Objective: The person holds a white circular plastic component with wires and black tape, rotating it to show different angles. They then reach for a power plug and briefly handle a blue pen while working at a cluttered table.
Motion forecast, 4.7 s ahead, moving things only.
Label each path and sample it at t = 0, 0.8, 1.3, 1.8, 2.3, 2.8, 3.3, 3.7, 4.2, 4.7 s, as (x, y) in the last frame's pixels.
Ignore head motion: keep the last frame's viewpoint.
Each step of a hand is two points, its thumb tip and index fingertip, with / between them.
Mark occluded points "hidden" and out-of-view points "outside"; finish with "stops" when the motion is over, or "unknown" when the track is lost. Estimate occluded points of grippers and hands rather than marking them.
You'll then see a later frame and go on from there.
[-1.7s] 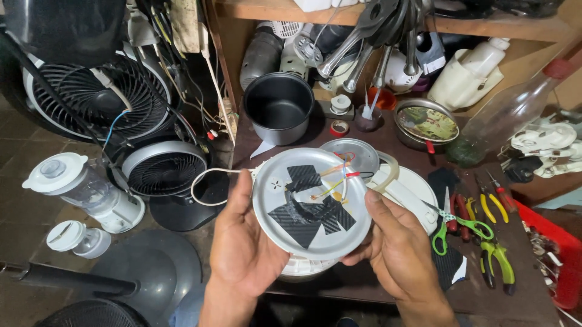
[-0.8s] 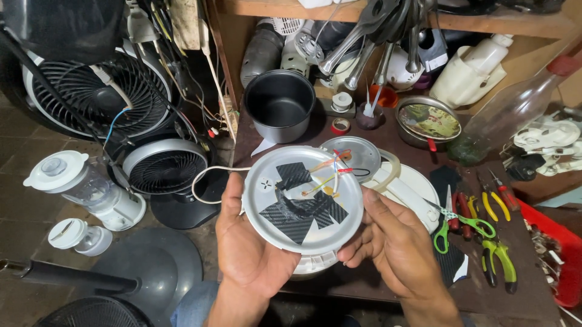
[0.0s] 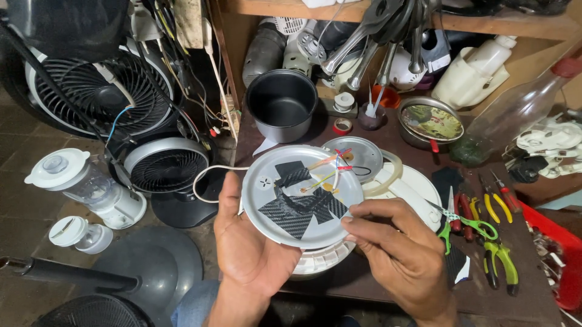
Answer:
round metal lid plate with black tape and wires: (303, 197) (299, 199) (295, 198) (321, 176) (322, 171) (321, 175) (321, 181) (323, 183) (306, 193) (308, 203)
left hand: (232, 174)/(286, 161) (228, 182)/(283, 162) (226, 176)/(279, 158) (245, 181)/(237, 160) (320, 203)/(241, 139) (316, 197)/(236, 142) (318, 197)/(261, 158) (321, 200)/(263, 161) (290, 200)/(243, 161) (278, 229)/(257, 163)
right hand: (352, 232)/(344, 224) (350, 224)/(337, 227) (347, 224)/(341, 224) (375, 205)/(378, 197) (375, 202)/(380, 198) (373, 207)/(378, 200) (373, 205)/(380, 199) (376, 205)/(382, 199) (360, 223)/(362, 216) (366, 240)/(356, 231)

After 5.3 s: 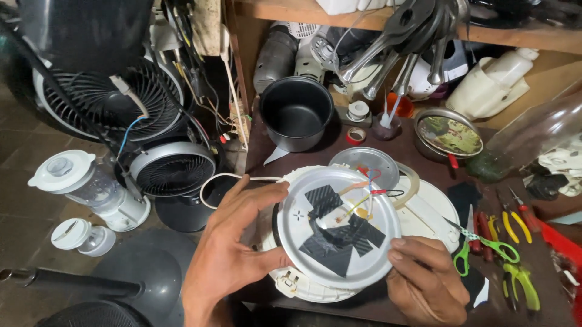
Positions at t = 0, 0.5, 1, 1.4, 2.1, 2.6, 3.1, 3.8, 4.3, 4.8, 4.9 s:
left hand: (301, 259)/(284, 195) (293, 234)/(288, 212) (295, 245)/(281, 220) (295, 243)/(281, 220) (292, 229)/(285, 216) (292, 227)/(285, 214) (292, 229)/(283, 213) (291, 223)/(284, 215) (293, 228)/(284, 214) (293, 226)/(284, 217) (294, 231)/(285, 215)
right hand: (386, 262)/(394, 254) (384, 255)/(395, 255) (386, 247)/(396, 250) (382, 249)/(395, 251) (386, 255)/(383, 253) (387, 257)/(380, 257) stops

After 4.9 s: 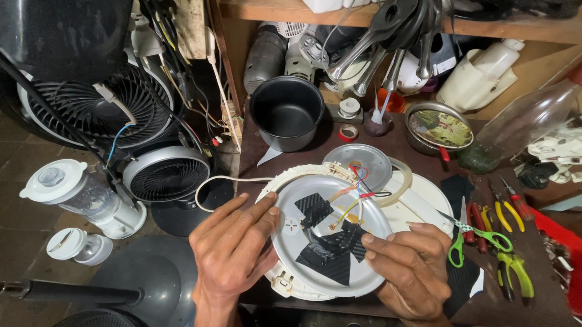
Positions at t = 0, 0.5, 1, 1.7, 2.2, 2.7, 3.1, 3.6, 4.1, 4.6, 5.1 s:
right hand: (383, 254)/(370, 256) (380, 254)/(370, 257) (382, 255)/(368, 257) (377, 252)/(367, 257) (378, 254)/(368, 257) (376, 255)/(367, 258) (375, 254)/(367, 259) (368, 264)/(346, 237) (384, 266)/(331, 247) (385, 266)/(326, 251) (377, 266)/(331, 247)

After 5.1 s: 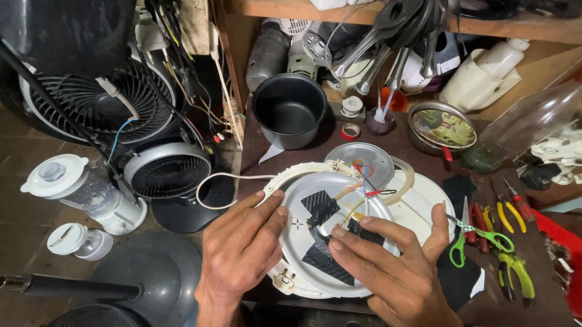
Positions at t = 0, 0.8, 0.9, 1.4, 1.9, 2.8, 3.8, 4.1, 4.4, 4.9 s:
left hand: (283, 231)/(282, 213) (283, 218)/(279, 214) (284, 217)/(280, 213) (290, 230)/(284, 217) (319, 249)/(325, 223) (308, 232)/(322, 214) (293, 229)/(322, 202) (299, 227)/(322, 203) (306, 232)/(323, 206) (313, 232)/(324, 207)
right hand: (381, 265)/(335, 245) (394, 256)/(357, 244) (397, 257)/(358, 245) (384, 247)/(364, 232) (399, 253)/(366, 235) (401, 252)/(365, 237) (398, 250)/(366, 236) (401, 249)/(367, 236) (402, 249)/(365, 235) (400, 257)/(362, 241)

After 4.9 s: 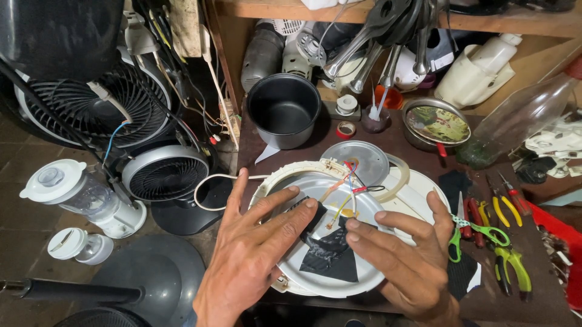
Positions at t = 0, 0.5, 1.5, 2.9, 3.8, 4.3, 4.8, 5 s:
round metal lid plate with black tape and wires: (329, 233) (334, 232) (322, 221) (338, 229) (349, 227) (340, 248) (340, 255) (339, 243)
left hand: (303, 230)/(313, 205) (291, 264)/(309, 206) (292, 213)/(280, 194) (276, 256)/(295, 236) (275, 277)/(301, 241) (273, 292)/(299, 243) (275, 281)/(299, 247) (278, 279)/(299, 247)
right hand: (389, 253)/(351, 238) (377, 249)/(356, 230) (436, 240)/(442, 234) (341, 243)/(352, 218) (366, 293)/(378, 272) unknown

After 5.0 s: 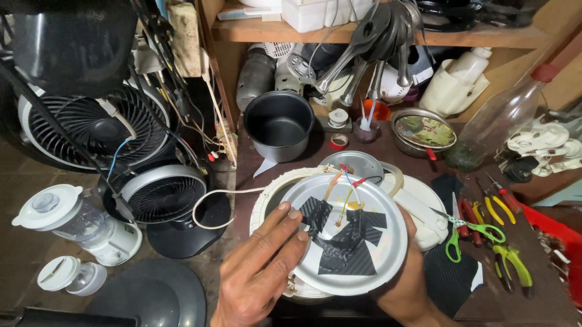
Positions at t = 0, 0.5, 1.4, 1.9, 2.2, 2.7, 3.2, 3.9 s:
round metal lid plate with black tape and wires: (343, 234) (339, 229) (330, 227) (332, 229) (335, 232) stops
left hand: (287, 264)/(305, 236) (291, 257)/(305, 235) (290, 247)/(304, 232) (282, 254)/(303, 230) (277, 252)/(303, 228) (279, 251)/(303, 228) (285, 250)/(304, 228) (290, 253)/(305, 229)
right hand: (361, 245)/(379, 202) (379, 236)/(404, 217) (377, 234)/(377, 243) (377, 240)/(379, 244) (383, 241)/(382, 244) (385, 245)/(385, 246) (375, 265)/(356, 264) (359, 261)/(349, 262)

